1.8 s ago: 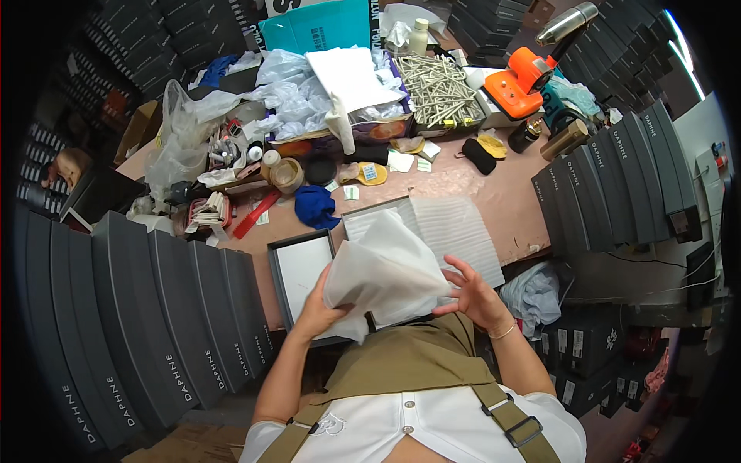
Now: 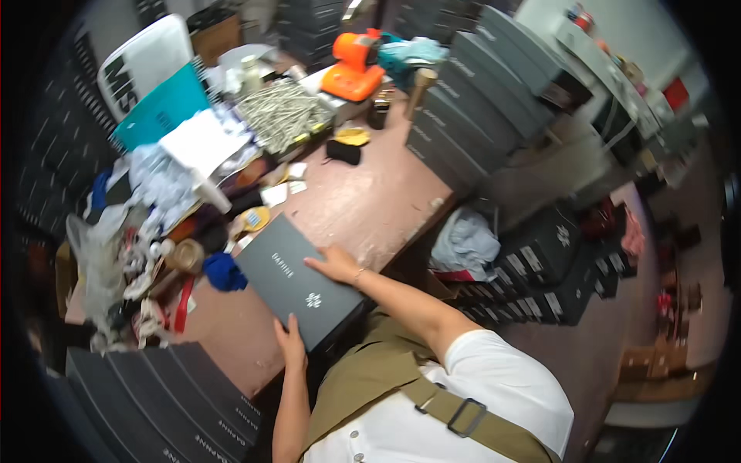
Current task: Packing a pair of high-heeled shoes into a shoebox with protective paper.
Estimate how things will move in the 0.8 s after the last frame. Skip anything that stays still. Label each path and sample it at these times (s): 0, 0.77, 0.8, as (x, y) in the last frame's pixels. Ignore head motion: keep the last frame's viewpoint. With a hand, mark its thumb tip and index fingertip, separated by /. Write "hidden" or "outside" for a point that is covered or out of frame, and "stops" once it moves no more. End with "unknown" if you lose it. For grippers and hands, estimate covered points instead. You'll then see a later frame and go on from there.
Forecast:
dark gray shoebox: (318, 307) (428, 107) (464, 91)
gray DAPHNE shoebox lid: (296, 280) (410, 98) (456, 81)
left hand: (292, 317)/(281, 311) (353, 173)/(377, 156) (379, 137)/(404, 124)
right hand: (310, 261)/(317, 252) (488, 221)/(480, 135) (514, 210)/(518, 121)

